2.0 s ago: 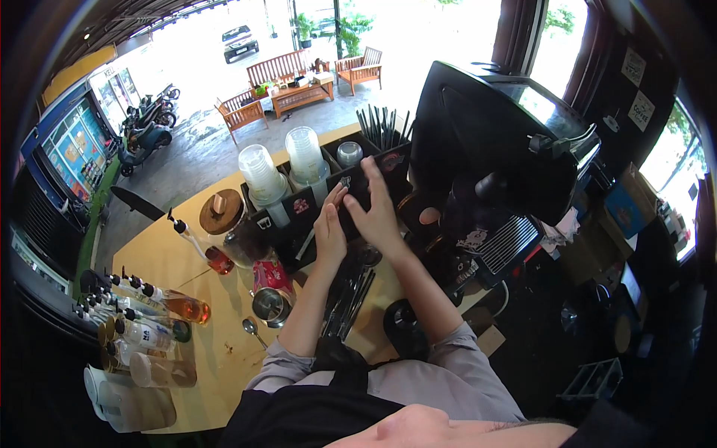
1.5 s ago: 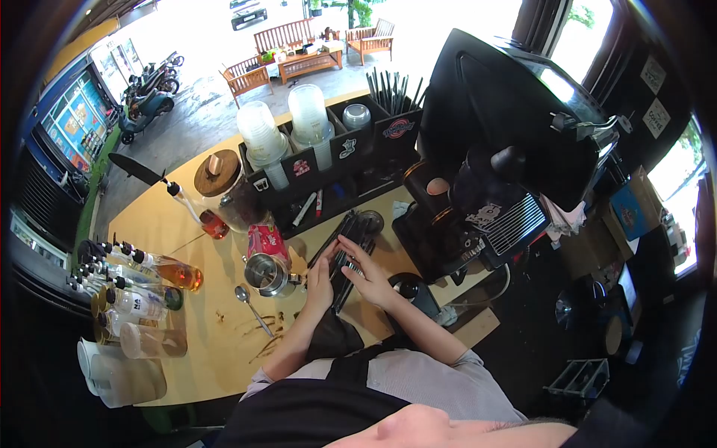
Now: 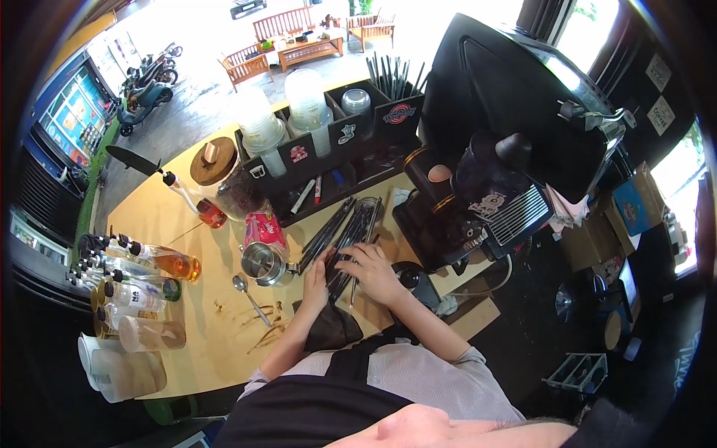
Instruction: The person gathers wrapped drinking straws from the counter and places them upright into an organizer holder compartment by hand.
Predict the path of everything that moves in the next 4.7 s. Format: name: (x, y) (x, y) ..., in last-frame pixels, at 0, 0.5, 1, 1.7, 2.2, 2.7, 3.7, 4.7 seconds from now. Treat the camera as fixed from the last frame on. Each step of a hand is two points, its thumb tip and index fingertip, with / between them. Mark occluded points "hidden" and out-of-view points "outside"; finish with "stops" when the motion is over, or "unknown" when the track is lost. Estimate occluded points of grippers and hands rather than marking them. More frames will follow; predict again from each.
bundle of wrapped black straws: (353, 249) (357, 250) (352, 268) (308, 251) (319, 249) (359, 278) (361, 278) (349, 236)
left hand: (320, 259)/(330, 248) (332, 249)/(352, 247) (357, 281)/(367, 292) (323, 255)/(335, 257) (332, 254)/(344, 250) (367, 281)/(377, 283) (370, 279)/(380, 276) (363, 254)/(371, 258)
right hand: (352, 273)/(342, 264) (360, 237)/(355, 230) (340, 243)/(341, 239) (355, 272)/(352, 266) (365, 255)/(361, 235) (362, 244)/(369, 218) (362, 222)/(352, 213) (360, 214)/(347, 211)

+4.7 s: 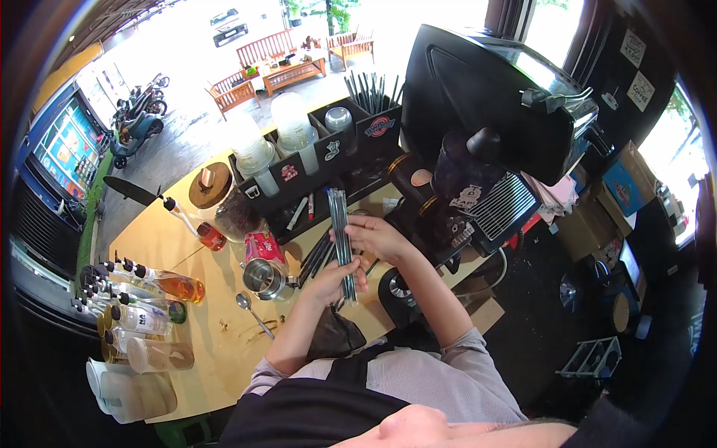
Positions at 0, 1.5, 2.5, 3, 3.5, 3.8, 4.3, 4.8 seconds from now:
bundle of wrapped black straws: (342, 244) (378, 94) hidden hidden hidden hidden hidden hidden
bundle of wrapped black straws: hidden hidden hidden hidden (355, 274) (348, 272) (350, 274) (347, 308)
left hand: (356, 259)/(365, 264) (329, 152)/(348, 149) (322, 243)/(336, 233) (315, 274)/(323, 263) (314, 284)/(322, 272) (311, 291)/(320, 271) (325, 282)/(342, 269) (359, 320)/(362, 330)
right hand: (350, 222)/(338, 221) (372, 99)/(375, 105) (343, 251)/(346, 221) (356, 297)/(338, 287) (352, 293)/(347, 288) (354, 287)/(345, 279) (352, 253)/(352, 259) (370, 242)/(355, 242)

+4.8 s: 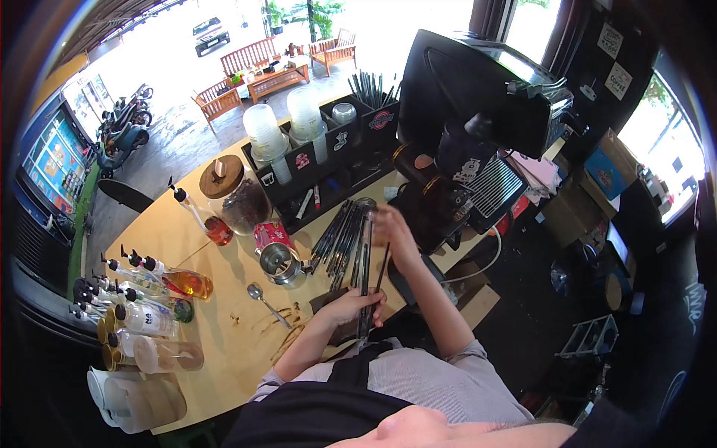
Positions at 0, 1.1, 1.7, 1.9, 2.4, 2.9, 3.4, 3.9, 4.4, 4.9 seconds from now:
bundle of wrapped black straws: (366, 280) (368, 285) (379, 289) (379, 295) (381, 292) (381, 289) (363, 262) (359, 217) (377, 122) (394, 88)
left hand: (379, 291)/(381, 302) (378, 281)/(381, 292) (383, 303)/(392, 305) (383, 305)/(391, 305) (386, 297)/(396, 302) (388, 294)/(397, 301) (374, 269)/(376, 281) (369, 217)/(378, 226) (340, 142)/(359, 146) (336, 118)/(353, 118)
right hand: (385, 217)/(370, 219) (380, 232)/(364, 228) (389, 226)/(374, 229) (383, 236)/(372, 248) (394, 231)/(375, 232) (390, 238)/(371, 244) (361, 258)/(356, 262) (356, 210)/(353, 216) (372, 113)/(370, 118) (389, 79)/(394, 84)

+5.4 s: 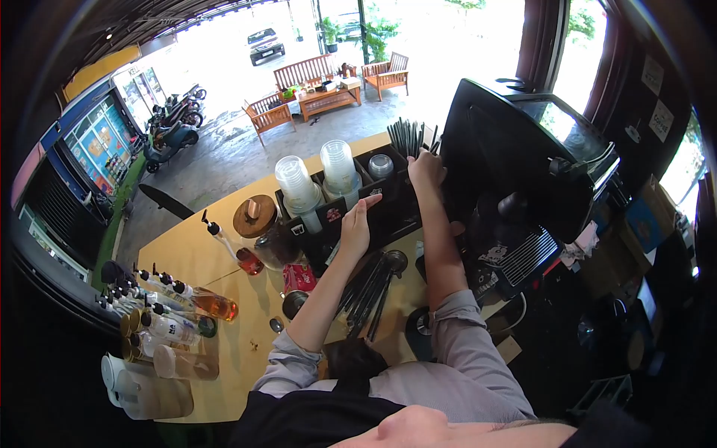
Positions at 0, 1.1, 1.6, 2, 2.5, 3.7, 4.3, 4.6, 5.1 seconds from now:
bundle of wrapped black straws: hidden hidden (385, 313) (387, 311) (386, 309) (401, 336) (406, 333) (408, 326) (408, 301)
left hand: (360, 198)/(378, 198) (356, 310)/(360, 299) (352, 318)/(359, 306) (351, 319)/(358, 307) (345, 322)/(352, 308) (405, 335)/(415, 344) (412, 337)/(419, 343) (413, 332)/(420, 338) (385, 314)/(407, 315)
right hand: (411, 157)/(423, 155) (383, 322)/(370, 299) (380, 328)/(375, 323) (380, 329)/(377, 321) (382, 321)/(374, 311) (395, 302)/(388, 306) (404, 282)/(389, 292) (408, 275)/(407, 289) (416, 255)/(421, 272)

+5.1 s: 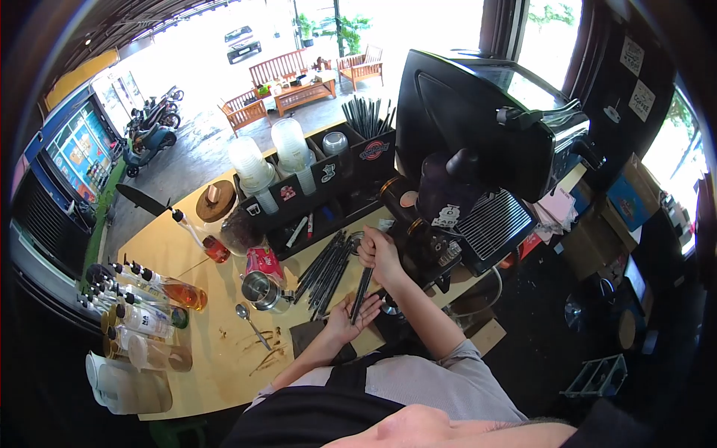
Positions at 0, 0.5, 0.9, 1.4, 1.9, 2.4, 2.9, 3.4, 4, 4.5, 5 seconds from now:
bundle of wrapped black straws: (366, 277) (360, 277) (349, 253) (353, 231) (356, 168) (382, 109) (375, 123) (371, 123) hidden hidden hidden
left hand: (347, 293)/(369, 294) (355, 289)/(372, 302) (356, 274)/(364, 283) (356, 252)/(368, 263) (326, 190)/(351, 199) (320, 178)/(343, 175) (319, 181)/(342, 180) (320, 185)/(342, 184) (317, 207)/(337, 202) (313, 273)/(324, 268) (312, 273)/(322, 267)
right hand: (368, 226)/(374, 244) (355, 229)/(367, 247) (350, 248)/(343, 248) (349, 235)/(344, 232) (347, 173)/(345, 170) (376, 109)/(377, 110) (360, 129)/(369, 133) (359, 131)/(366, 132) (337, 210)/(343, 184) (349, 304)/(333, 294) (337, 301)/(335, 295)

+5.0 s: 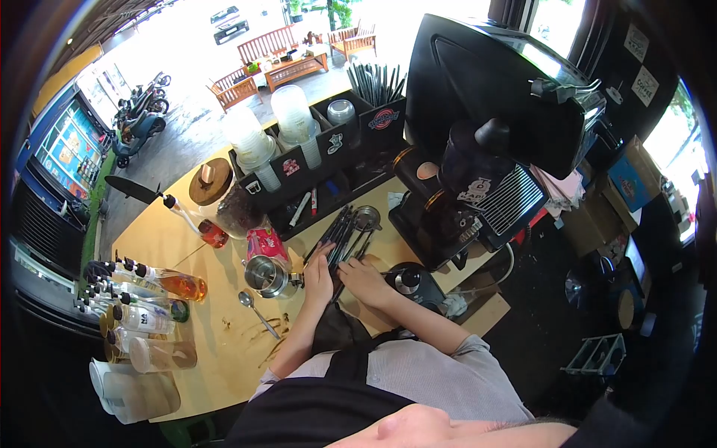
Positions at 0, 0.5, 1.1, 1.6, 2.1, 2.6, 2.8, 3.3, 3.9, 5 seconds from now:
bundle of wrapped black straws: (345, 253) (346, 249) (373, 213) (360, 231) (353, 248) (360, 264) (370, 272) (360, 268) (377, 262) (366, 233)
left hand: (322, 254)/(332, 247) (320, 253)/(332, 243) (318, 248)/(337, 234) (335, 256)/(348, 244) (341, 255)/(369, 269) (363, 287)/(372, 299) (369, 300)/(377, 312) (363, 292)/(372, 296) (383, 298)/(391, 301) (369, 262)/(377, 272)
right hand: (348, 282)/(346, 276) (347, 276)/(346, 271) (368, 207)/(365, 204) (354, 232)/(350, 229) (346, 244)/(342, 248) (361, 219)/(349, 214) (376, 194)/(357, 198) (364, 204)/(357, 200) (371, 210)/(362, 221) (370, 201)/(358, 199)

